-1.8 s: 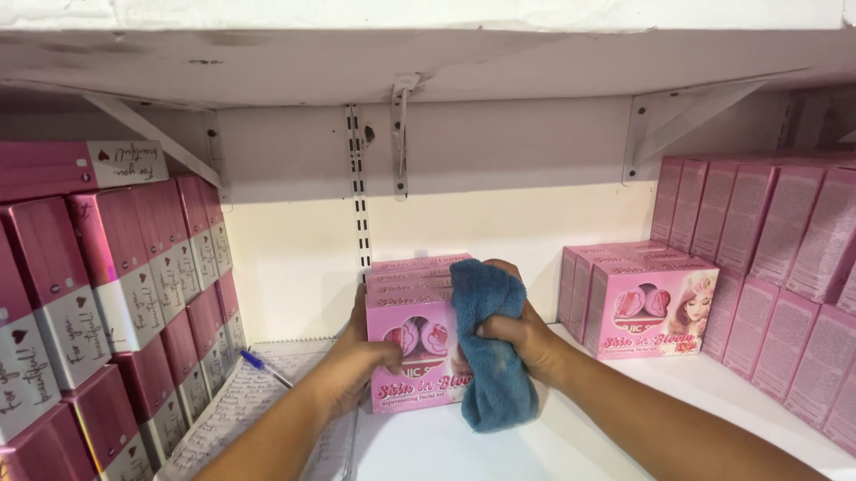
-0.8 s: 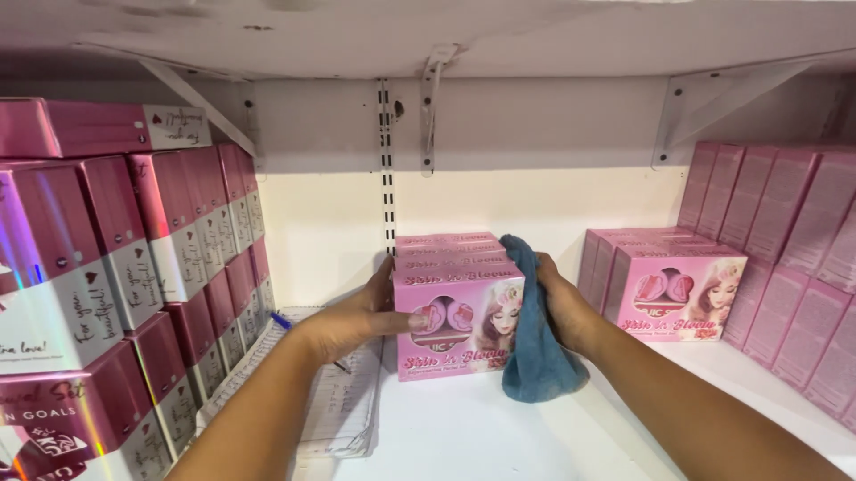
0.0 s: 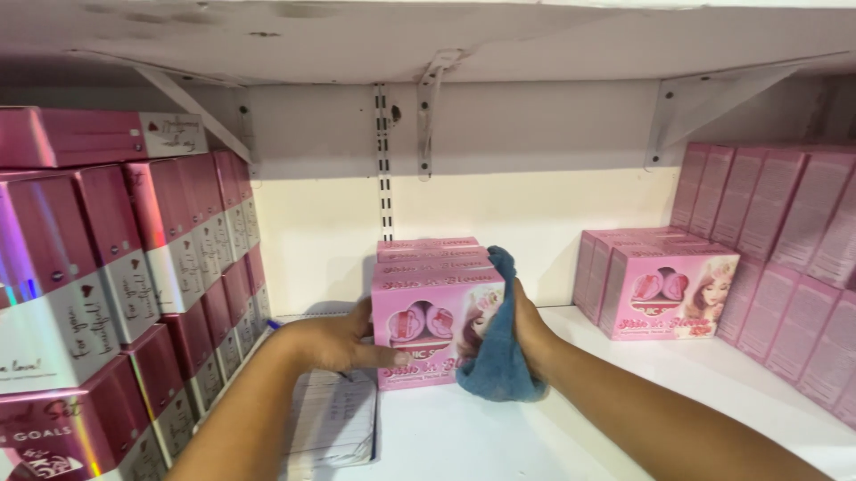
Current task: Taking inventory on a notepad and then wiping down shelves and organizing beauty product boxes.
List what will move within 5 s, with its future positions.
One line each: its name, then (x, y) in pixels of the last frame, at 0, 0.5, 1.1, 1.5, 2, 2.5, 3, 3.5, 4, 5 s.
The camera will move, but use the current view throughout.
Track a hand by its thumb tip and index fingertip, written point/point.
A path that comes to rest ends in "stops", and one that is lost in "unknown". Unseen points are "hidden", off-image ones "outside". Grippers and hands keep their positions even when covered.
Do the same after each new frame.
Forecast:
blue cleaning cloth: (500, 341) (663, 284) (712, 284) (707, 287) (704, 291) (696, 299) (652, 290) (641, 279) (594, 384) (622, 341)
bunch of four pink boxes: (433, 314) (446, 251) stops
bunch of three pink boxes: (658, 286) (658, 286) (652, 286) (653, 289) (650, 295) (644, 348) (626, 379) (657, 400) (477, 375) (485, 387)
left hand: (405, 366)/(383, 292) (545, 302)/(535, 223) (662, 291)/(617, 231) (668, 303)/(637, 234) (656, 309)/(627, 258) (587, 371)/(562, 287) (580, 402)/(574, 289) (614, 426)/(584, 310) (428, 397)/(443, 273) (533, 394)/(496, 246)
right hand: (498, 266)/(473, 312) (680, 266)/(713, 226) (738, 266)/(784, 225) (728, 260)/(766, 225) (734, 261)/(771, 228) (704, 267)/(705, 232) (658, 286)/(630, 265) (634, 298)/(623, 269) (613, 361)/(598, 316) (630, 300)/(645, 255)

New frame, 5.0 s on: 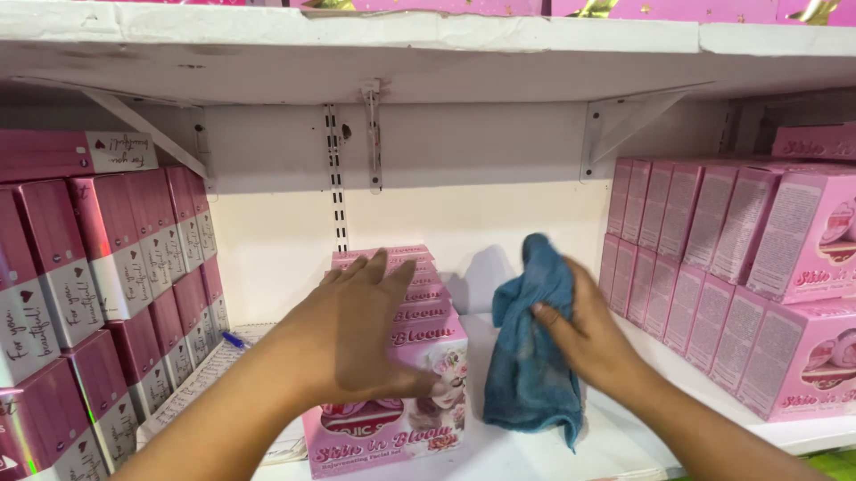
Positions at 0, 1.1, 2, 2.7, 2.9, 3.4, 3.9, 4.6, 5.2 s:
blue cleaning cloth: (532, 345) outside outside outside outside (711, 304) (472, 259) (573, 296) outside
bunch of three pink boxes: (388, 394) (358, 354) stops
pink facial set box: (816, 142) (816, 142) outside outside outside (608, 189) (388, 223) (356, 255) (341, 249)
left hand: (428, 398)/(406, 262) (823, 232)/(715, 143) outside outside outside (536, 206)/(578, 161) (306, 255)/(332, 201) (381, 271)/(412, 219) (779, 237)/(685, 194)
right hand: (538, 306)/(552, 265) outside outside outside outside (689, 190)/(669, 183) (467, 207)/(472, 198) (590, 233)/(583, 218) outside

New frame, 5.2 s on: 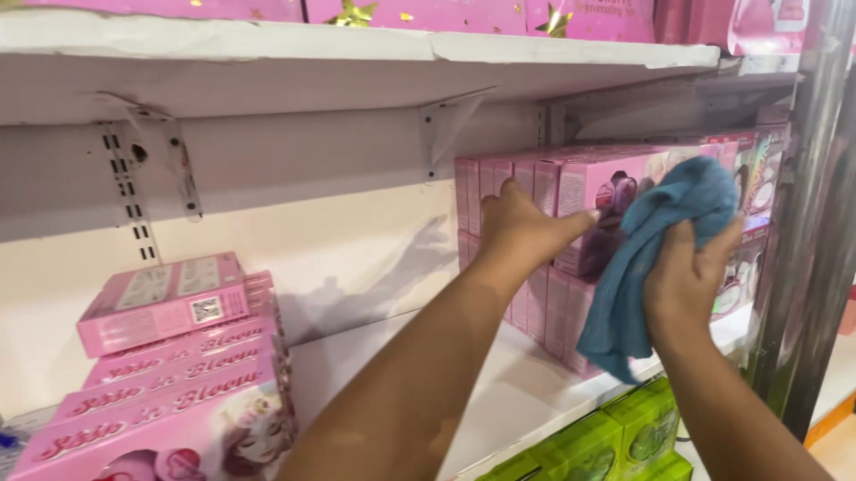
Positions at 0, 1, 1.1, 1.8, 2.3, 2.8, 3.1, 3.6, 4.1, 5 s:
blue cleaning cloth: (649, 254) (627, 265) (626, 266) (604, 264) (454, 350) (385, 355) stops
bunch of three pink boxes: (595, 207) (595, 204) (588, 205) (502, 201) (359, 208) (298, 214) (287, 222) (225, 228) (197, 236) (166, 243)
left hand: (584, 224)/(518, 192) (597, 205)/(508, 179) (589, 206)/(504, 180) (502, 205)/(425, 191) (382, 225)/(284, 202) (321, 203)/(252, 256) (211, 244)/(137, 231) (183, 231)/(146, 204) (186, 257)/(141, 194) (163, 264)/(34, 189)
right hand: (685, 223)/(728, 200) (660, 230)/(675, 212) (664, 230)/(683, 212) (627, 262)/(667, 233) (470, 277)/(483, 243) (378, 209)/(352, 219) (343, 199)/(311, 201) (266, 175)/(252, 203) (235, 171)/(239, 228) (223, 270)/(224, 177)

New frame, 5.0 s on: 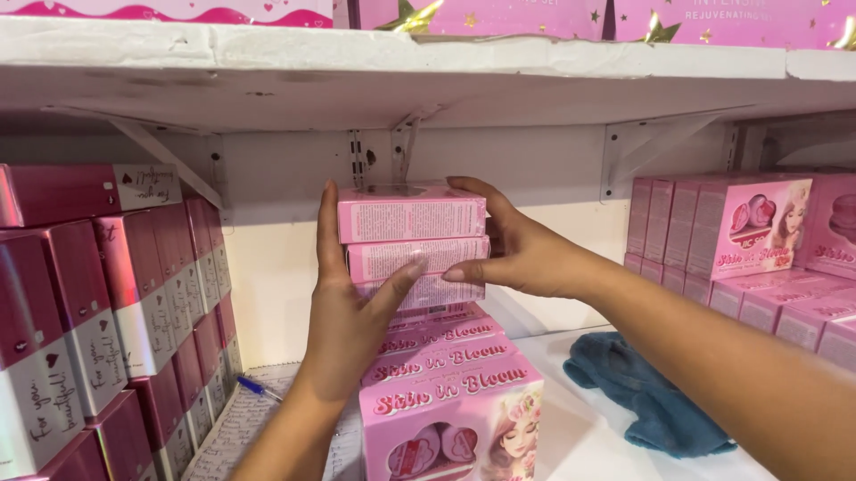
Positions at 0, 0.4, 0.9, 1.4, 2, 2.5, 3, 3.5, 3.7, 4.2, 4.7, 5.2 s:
blue cleaning cloth: (642, 394) (642, 394) (642, 394) (660, 424) (563, 372) outside (785, 299) (787, 299) (786, 298) (773, 301) (734, 308) (628, 375)
bunch of three pink boxes: (412, 244) (400, 243) (375, 248) stops
bunch of three pink boxes: (736, 226) (736, 226) (736, 226) (736, 226) (736, 226) (736, 226) (721, 216) (727, 221) (724, 218) (695, 233) (610, 255) (605, 269)
left hand: (415, 266)/(324, 184) (399, 267)/(315, 195) (389, 319)/(358, 272) (574, 418)/(549, 361) (740, 421)/(711, 386) (688, 260)/(653, 238) (722, 248)/(622, 216) (718, 252)/(621, 210) (712, 253)/(621, 211) (684, 249)/(602, 208) (627, 278)/(535, 234) (621, 312)/(524, 261)
right hand: (454, 278)/(450, 184) (438, 271)/(434, 180) (475, 320)/(500, 212) (580, 433)/(574, 361) (624, 443)/(615, 389) outside (802, 310)/(824, 265) (812, 309)/(829, 262) (808, 307)/(827, 263) (797, 306)/(817, 265) (725, 332)/(720, 283) (608, 361)/(621, 320)

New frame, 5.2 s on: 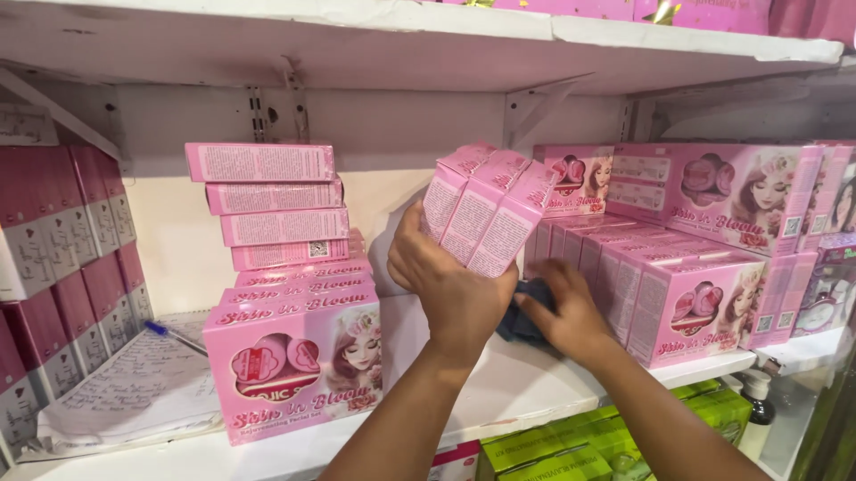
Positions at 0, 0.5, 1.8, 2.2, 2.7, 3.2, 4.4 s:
blue cleaning cloth: (530, 313) hidden hidden (560, 318) stops
bunch of three pink boxes: (488, 211) (513, 238) (473, 234) (455, 271) (431, 289) (420, 291) (420, 291)
left hand: (510, 252)/(418, 204) (530, 266)/(409, 224) (543, 293)/(514, 200) (505, 315)/(515, 240) (508, 313)/(505, 261) (544, 289)/(552, 250) (570, 265)/(569, 226)
right hand: (520, 304)/(534, 269) (595, 256)/(554, 236) (543, 227)/(500, 238) (503, 229)/(436, 248) (482, 318)/(429, 308) (514, 325)/(479, 301) (621, 271)/(637, 236)

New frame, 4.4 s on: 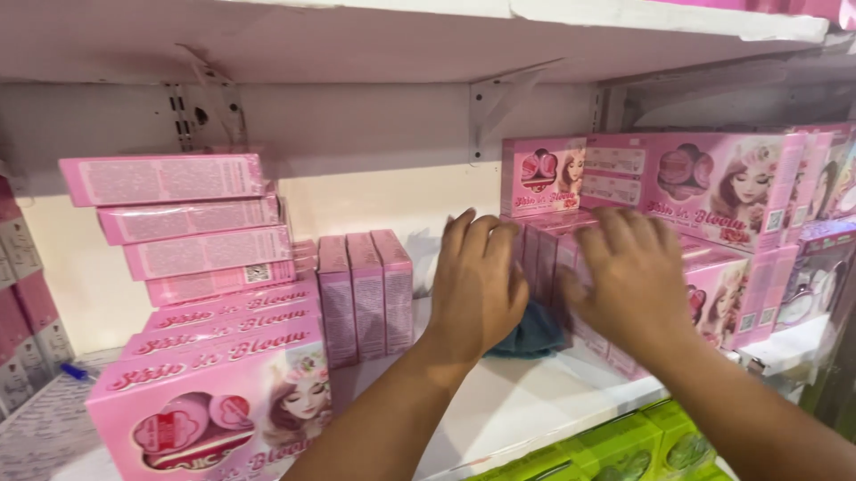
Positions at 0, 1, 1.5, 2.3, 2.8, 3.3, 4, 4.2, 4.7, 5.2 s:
pink facial set box: (546, 176) (549, 177) (504, 172) (408, 199) (354, 236) stops
pair of pink facial set boxes: (720, 187) (720, 187) (720, 187) (720, 187) (720, 187) (720, 187) (720, 187) (720, 187) (725, 193) (750, 176)
left hand: (514, 269)/(511, 228) (538, 196)/(506, 185) (497, 193)/(470, 181) (430, 248)/(366, 214) (424, 308)/(368, 246) (440, 318)/(396, 252) (672, 269)/(650, 205) (696, 278)/(663, 219) (676, 297)/(651, 238) (672, 294)/(647, 240)
right hand: (567, 274)/(583, 236) (595, 289)/(605, 247) (585, 290)/(598, 249) (442, 254)/(443, 196) (380, 257)/(387, 220) (441, 223)/(449, 183) (748, 225)/outside (742, 222)/outside (721, 211)/(816, 176) (736, 199)/(831, 166)

